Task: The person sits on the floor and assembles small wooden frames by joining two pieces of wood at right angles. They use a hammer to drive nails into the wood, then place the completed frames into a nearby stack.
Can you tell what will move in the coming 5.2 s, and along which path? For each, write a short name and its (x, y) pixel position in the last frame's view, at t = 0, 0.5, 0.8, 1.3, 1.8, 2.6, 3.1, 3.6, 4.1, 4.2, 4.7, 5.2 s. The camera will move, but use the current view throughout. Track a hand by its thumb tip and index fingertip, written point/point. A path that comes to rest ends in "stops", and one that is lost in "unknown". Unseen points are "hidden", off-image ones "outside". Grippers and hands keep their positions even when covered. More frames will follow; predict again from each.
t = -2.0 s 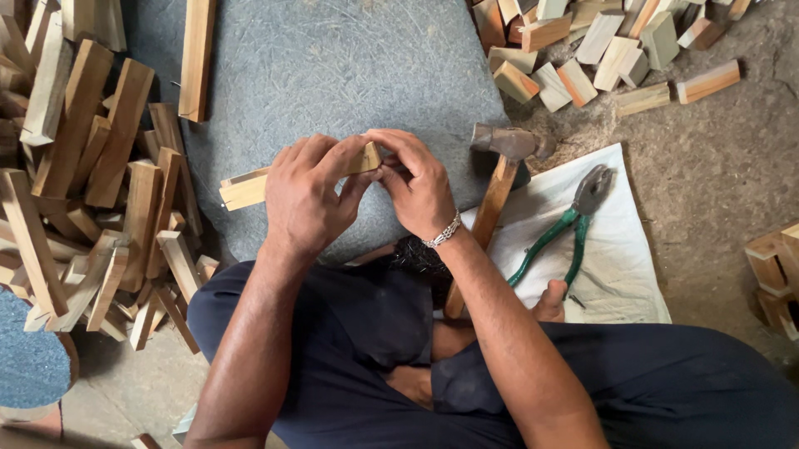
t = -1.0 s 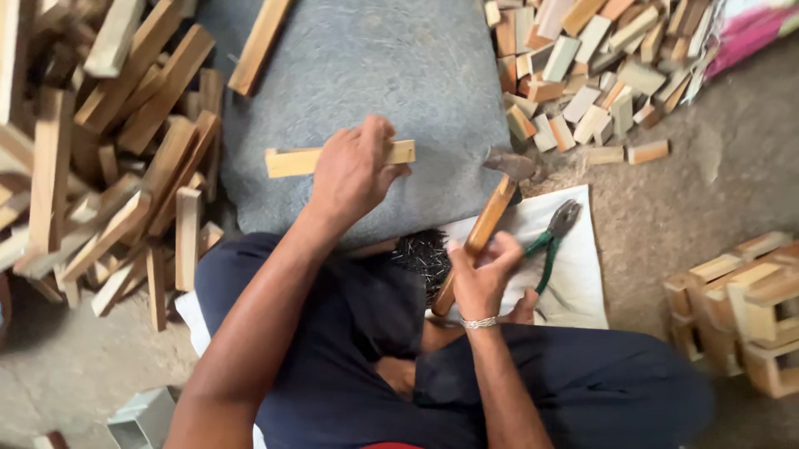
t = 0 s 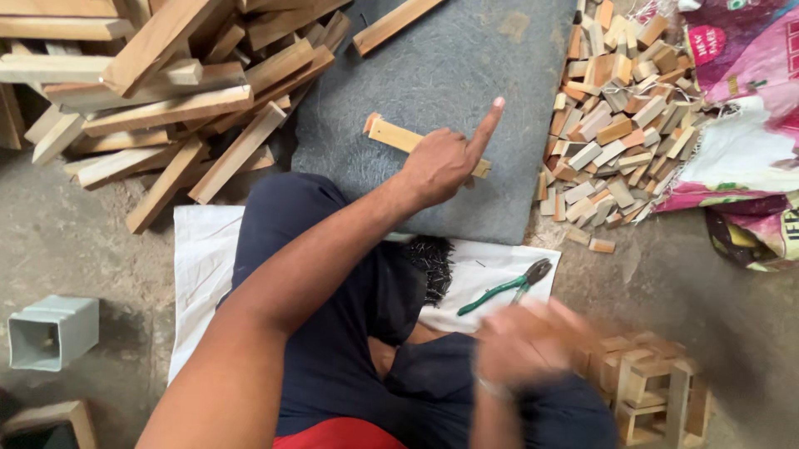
hammer with wooden handle: (618, 343) (514, 254) (500, 249) (540, 223) (540, 223) (540, 223) (487, 236) (479, 222) (479, 220) (479, 222) (507, 223) (674, 384)
rectangular wooden frame: (427, 147) (424, 154) (443, 135) (454, 132) (442, 125) (456, 133) (436, 137) stops
left hand: (473, 169)/(495, 97) (477, 184)/(501, 136) (454, 103)/(423, 56) (424, 121)/(403, 82) (480, 179)/(499, 148) (489, 167)/(499, 147) (483, 165)/(490, 146) (481, 166)/(489, 146) (482, 166)/(488, 146) (482, 167)/(487, 146) (480, 163)/(482, 145) (475, 160)/(501, 79)
right hand: (499, 279)/(517, 273) (478, 276)/(485, 268) (471, 267)/(505, 257) (477, 172)/(519, 143) (475, 172)/(486, 150) (491, 205)/(535, 193) (458, 251)/(461, 238) (450, 245)/(452, 231) (451, 242)/(455, 229) (451, 244)/(454, 229) (483, 251)/(504, 242) (545, 284)/(566, 258)

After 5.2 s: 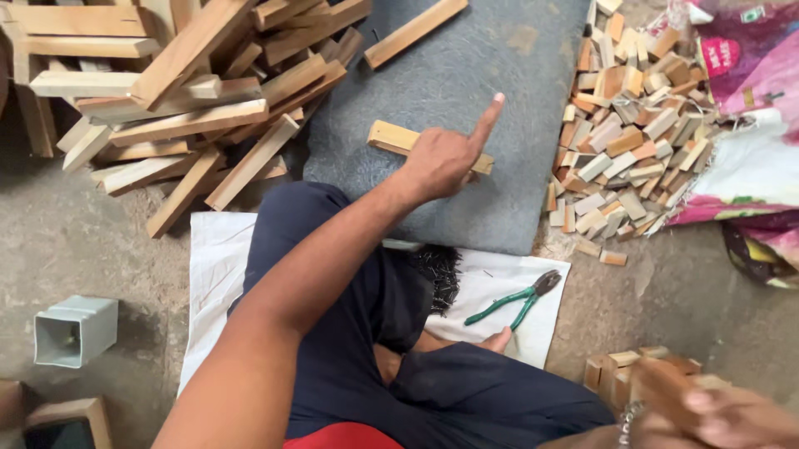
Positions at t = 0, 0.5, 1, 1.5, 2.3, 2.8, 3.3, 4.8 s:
hammer with wooden handle: (668, 392) (538, 260) (484, 266) (495, 265) stops
rectangular wooden frame: (431, 150) (426, 158) (492, 197) (522, 270) (654, 433) (652, 440) outside outside
left hand: (471, 172)/(492, 94) (469, 181)/(486, 127) (479, 192)/(485, 162) (502, 201)/(506, 201) (480, 179)/(486, 177) (483, 185)/(488, 182) (491, 190)/(496, 186) (493, 197)/(499, 191)
right hand: (538, 292)/(559, 267) (501, 272)/(512, 273) (463, 280)/(500, 269) (495, 326)/(503, 313) outside outside outside outside

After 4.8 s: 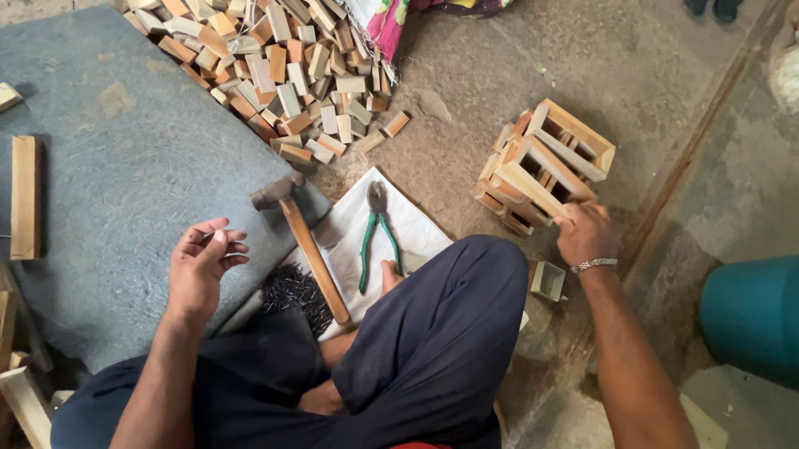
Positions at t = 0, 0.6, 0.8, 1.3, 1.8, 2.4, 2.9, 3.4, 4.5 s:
rectangular wooden frame: (547, 181) (479, 165) stops
long light wooden strip: (25, 197) (25, 197) (42, 214) (121, 219) (135, 216) (156, 248) (154, 278) (139, 281) (134, 288)
small pale wooden block: hidden hidden hidden hidden (245, 130) (222, 233) (203, 248) (197, 254) hidden
left hand: (221, 234)/(226, 223) (100, 242)/(64, 237) (47, 247)/(14, 243) (97, 254)/(100, 231) (90, 240)/(99, 223) (127, 243)/(111, 220) (155, 266)/(159, 236) (182, 253)/(165, 233) (188, 255)/(170, 238)
right hand: (561, 217)/(568, 210) (514, 210)/(532, 190) (388, 261)/(388, 228) (289, 147)/(296, 137) (239, 145)/(238, 108) (220, 245)/(208, 217) (209, 244)/(187, 224) (205, 248)/(185, 227) (203, 248)/(181, 228)

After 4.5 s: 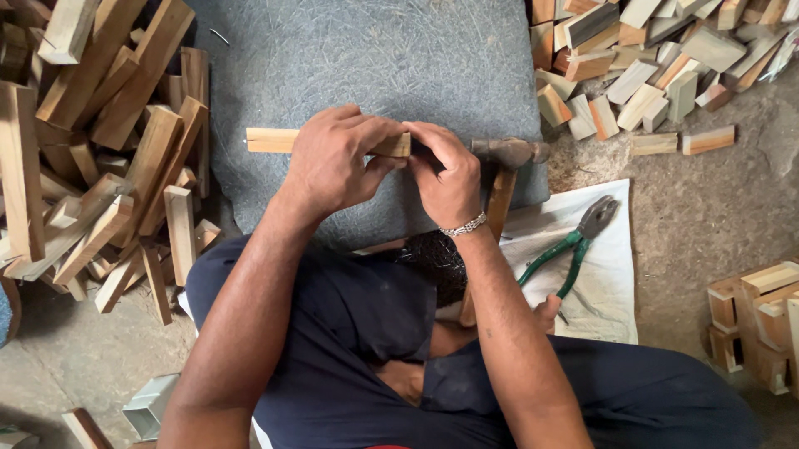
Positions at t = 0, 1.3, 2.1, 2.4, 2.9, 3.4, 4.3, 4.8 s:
hammer with wooden handle: (497, 212) (655, 163) (487, 196) (523, 202) (523, 212) stops
long light wooden strip: (327, 142) (346, 125) (336, 134) (342, 138) (392, 161) (377, 171) (338, 142) (339, 149)
small pale wooden block: hidden (422, 133) (417, 110) (414, 101) (361, 70) (305, 157) (285, 163) hidden
small beige wooden block: hidden hidden hidden hidden hidden hidden (577, 152) (469, 159)
left hand: (399, 164)/(396, 136) (413, 128)/(381, 40) (410, 136)/(376, 40) (417, 123)/(405, 61) (378, 93)/(361, 60) (408, 193)/(415, 157) (402, 145)/(383, 106) (398, 153)/(393, 131)
right hand: (413, 154)/(410, 123) (482, 247)/(502, 234) (448, 250)/(467, 243) (477, 249)/(490, 232) (431, 210)/(460, 168) (483, 196)/(495, 144) (586, 175)/(621, 140) (452, 166)/(477, 132)

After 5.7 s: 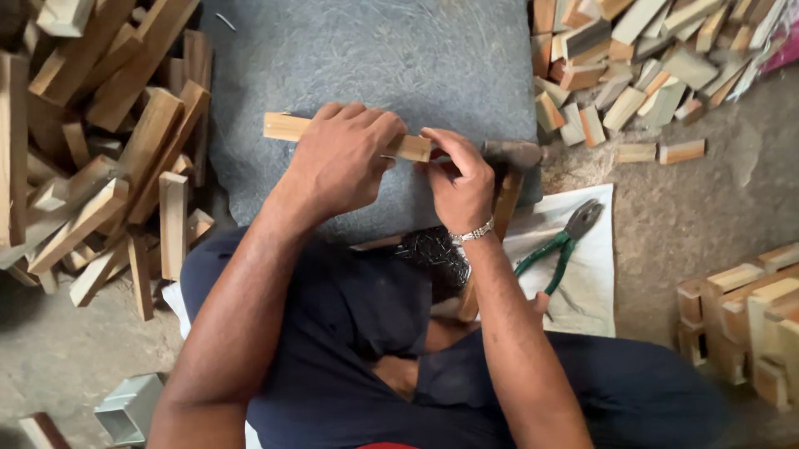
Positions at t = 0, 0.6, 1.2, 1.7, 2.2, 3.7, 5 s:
long light wooden strip: (347, 137) (338, 142) (335, 145) (331, 145) (335, 147) (343, 120) (367, 108)
left hand: (388, 158)/(392, 137) (418, 166)/(417, 138) (415, 166)/(416, 132) (409, 168)/(415, 135) (410, 168)/(416, 134) (410, 148)/(402, 93) (422, 144)/(411, 118)
right hand: (430, 161)/(428, 126) (422, 160)/(423, 124) (421, 160)/(420, 126) (418, 161)/(419, 127) (424, 156)/(423, 124) (467, 222)/(483, 218) (465, 246)/(478, 226)

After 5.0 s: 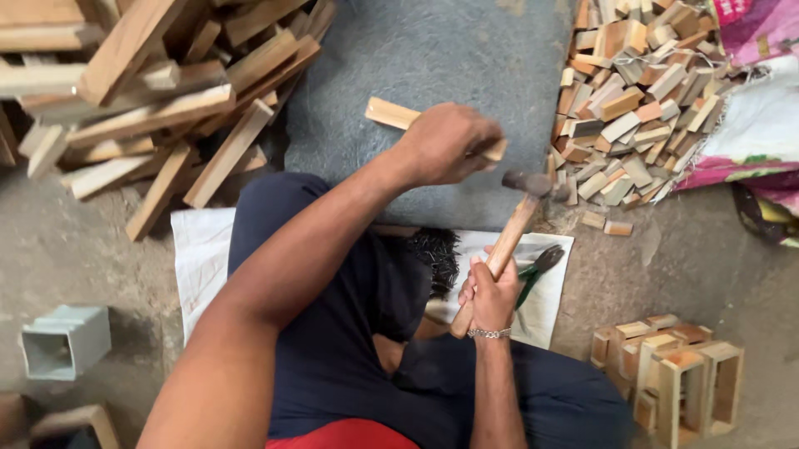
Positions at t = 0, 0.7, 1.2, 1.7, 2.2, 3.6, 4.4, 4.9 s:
hammer with wooden handle: (506, 246) (491, 250) (480, 245) (482, 258) stops
long light wooden strip: (436, 130) (468, 149) (468, 149) (468, 149) (468, 149) (420, 132) (402, 107) hidden
small pale wooden block: hidden (418, 124) (418, 124) (418, 124) (418, 124) (392, 98) (383, 90) hidden
long brown wooden strip: hidden hidden (303, 46) (340, 133) (441, 229) (434, 140) stops
left hand: (489, 168)/(491, 146) (388, 101)/(399, 90) (302, 73)/(303, 53) (275, 71)/(271, 42) (418, 221)/(415, 147) (471, 161)/(488, 144) (478, 175)/(493, 155) (481, 179)/(496, 158)
right hand: (473, 261)/(483, 250) (456, 254)/(462, 255) (454, 250)/(461, 250) (466, 255)/(509, 245) (490, 281)/(485, 264) (486, 178)/(498, 152) (466, 185)/(483, 158) (464, 184)/(484, 157)

